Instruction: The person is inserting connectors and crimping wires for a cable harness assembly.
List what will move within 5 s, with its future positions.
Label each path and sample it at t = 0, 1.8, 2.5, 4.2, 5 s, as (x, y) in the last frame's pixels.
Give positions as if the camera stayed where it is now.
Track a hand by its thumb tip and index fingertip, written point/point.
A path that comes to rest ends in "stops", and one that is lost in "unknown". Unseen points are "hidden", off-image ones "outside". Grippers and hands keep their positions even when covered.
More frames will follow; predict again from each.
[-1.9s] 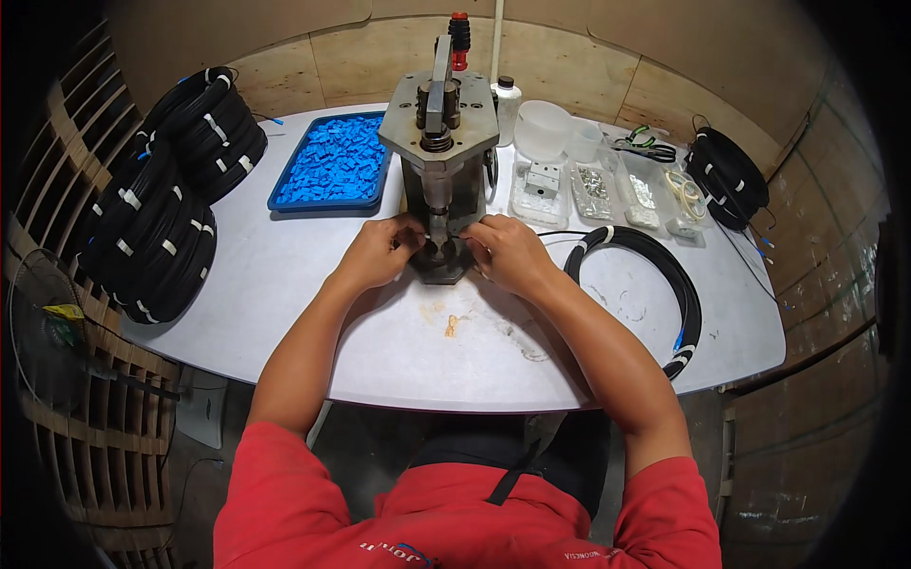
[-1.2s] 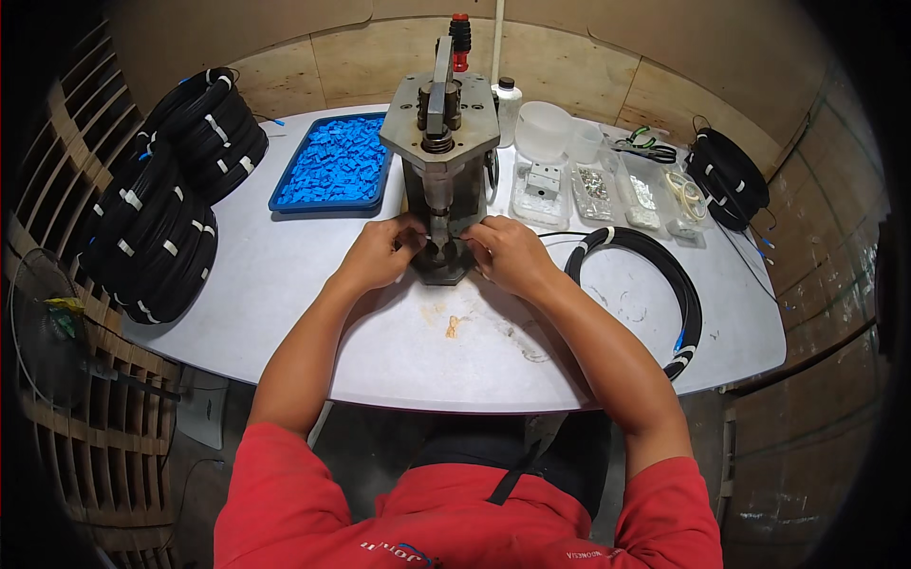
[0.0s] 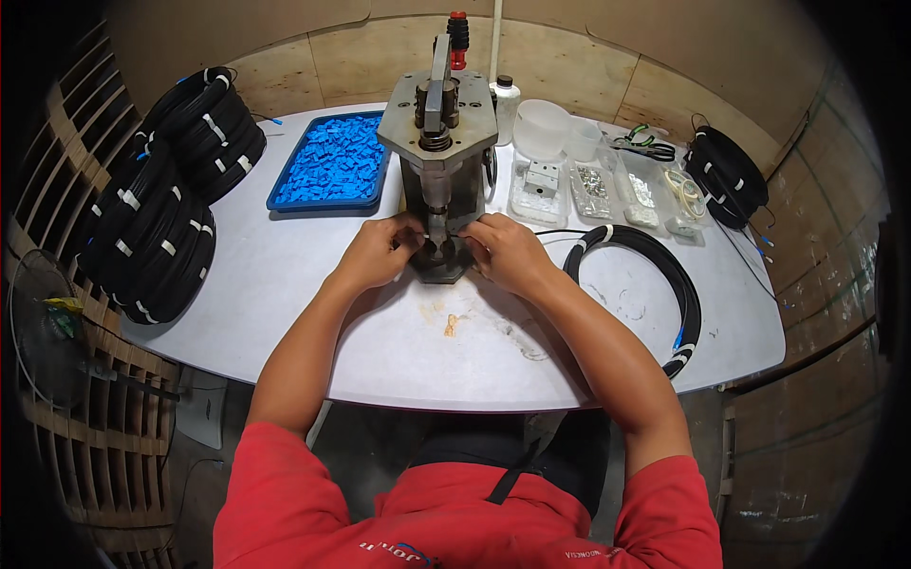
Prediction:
left hand: (415, 241)/(419, 235) (417, 240)/(419, 235) (418, 241)/(420, 235) (413, 239)/(417, 236) (428, 266)/(425, 260)

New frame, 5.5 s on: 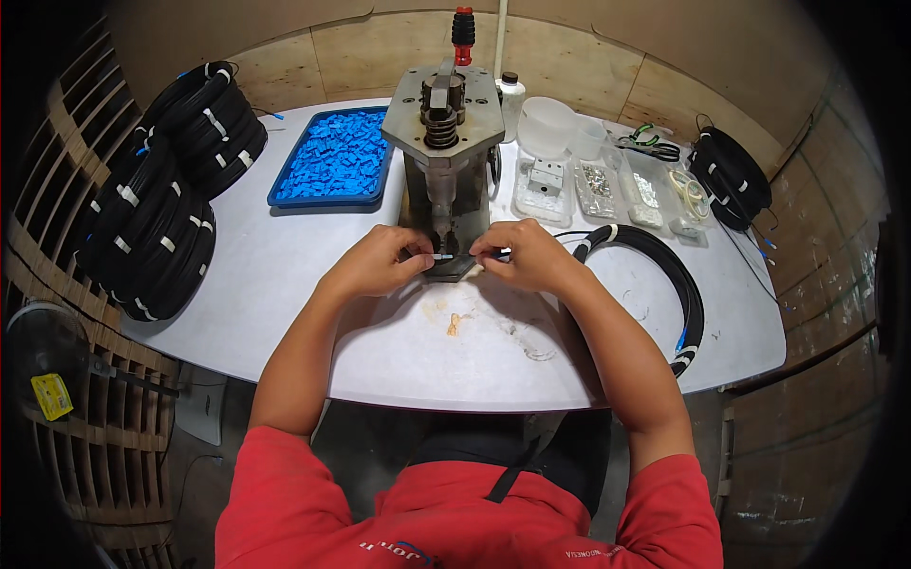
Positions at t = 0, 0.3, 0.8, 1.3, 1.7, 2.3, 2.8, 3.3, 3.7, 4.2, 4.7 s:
coiled black cable with connector end: (602, 233) (602, 233) (601, 233) (602, 234) (602, 235) (603, 233) (640, 235) (613, 234) stops
left hand: (429, 262)/(426, 256) (430, 261)/(425, 256) (429, 260)/(424, 254) (430, 260)/(426, 256) (429, 254)/(425, 251) (435, 256)/(428, 253) (447, 252)/(438, 253) (577, 158)/(570, 161) (601, 138)/(599, 143) (611, 140)/(607, 149) (609, 138)/(604, 147)
right hand: (485, 259)/(477, 255) (482, 260)/(476, 253) (479, 262)/(478, 254) (479, 260)/(479, 252) (478, 257)/(478, 249) (479, 257)/(479, 248) (545, 183)/(541, 182) (600, 140)/(590, 139) (598, 155)/(587, 156) (604, 158)/(592, 160) (607, 153)/(588, 163)

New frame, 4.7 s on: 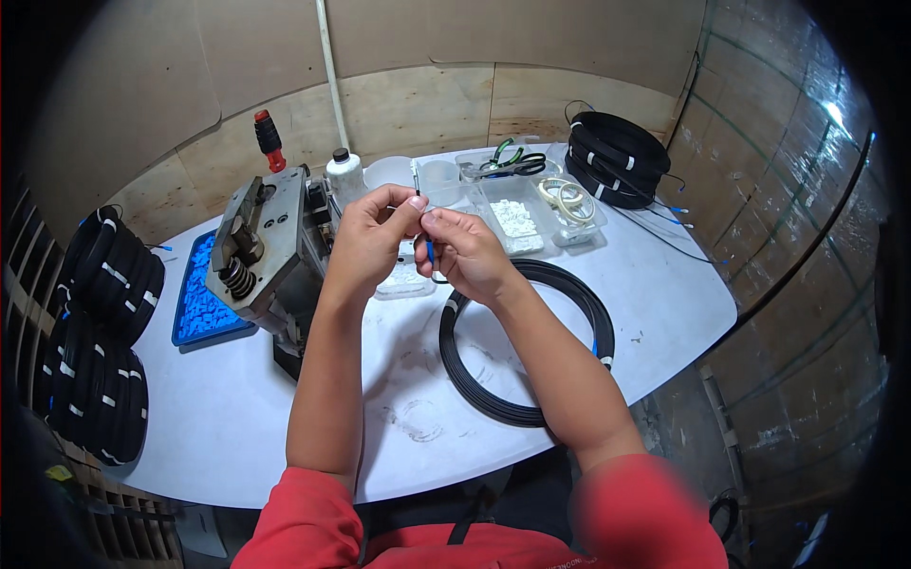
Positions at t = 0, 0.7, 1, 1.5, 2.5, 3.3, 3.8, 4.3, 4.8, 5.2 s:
right hand: (426, 215)/(411, 234) (427, 216)/(409, 230) (429, 215)/(418, 214) (418, 228)/(419, 230) (421, 226)/(421, 231) (423, 228)/(422, 230) (424, 228)/(419, 227) (428, 223)/(419, 244) (425, 218)/(415, 228) (420, 222)/(417, 228)

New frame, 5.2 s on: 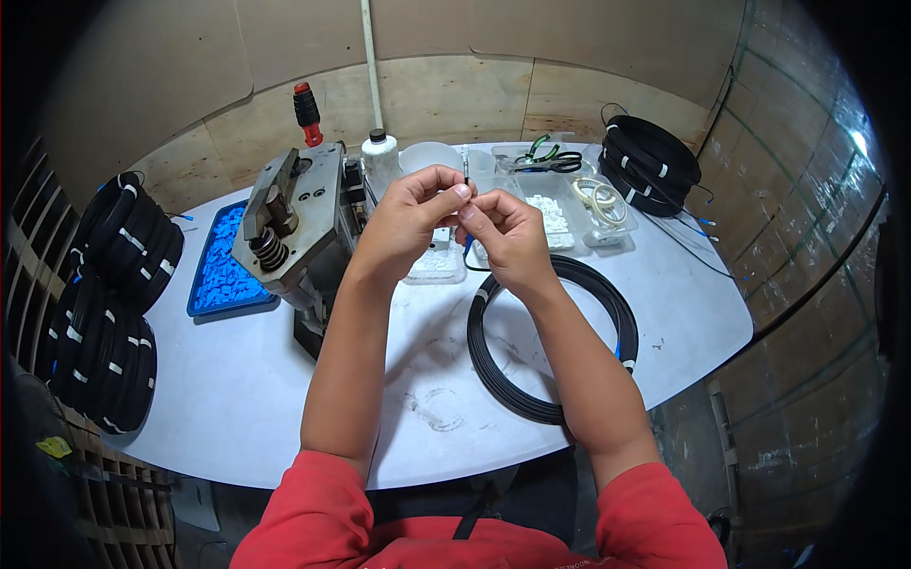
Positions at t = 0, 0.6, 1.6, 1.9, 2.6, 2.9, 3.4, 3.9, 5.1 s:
small blue connector housing: hidden hidden hidden hidden hidden hidden (235, 236) (203, 158) (452, 162)
left hand: (465, 186)/(469, 191) (460, 181)/(467, 187) (196, 203)/(197, 204) (239, 246)/(241, 244) (252, 254)/(254, 246) (244, 249)/(244, 239) (241, 236)/(241, 228) (201, 166)/(203, 147) (451, 170)/(453, 148)
right hand: (462, 208)/(457, 214) (458, 205)/(451, 210) (485, 209)/(479, 210) (493, 210)/(485, 207) (494, 216)/(487, 213) (499, 214)/(491, 210) (496, 214)/(488, 211) (475, 219)/(470, 214) (468, 206)/(460, 212)

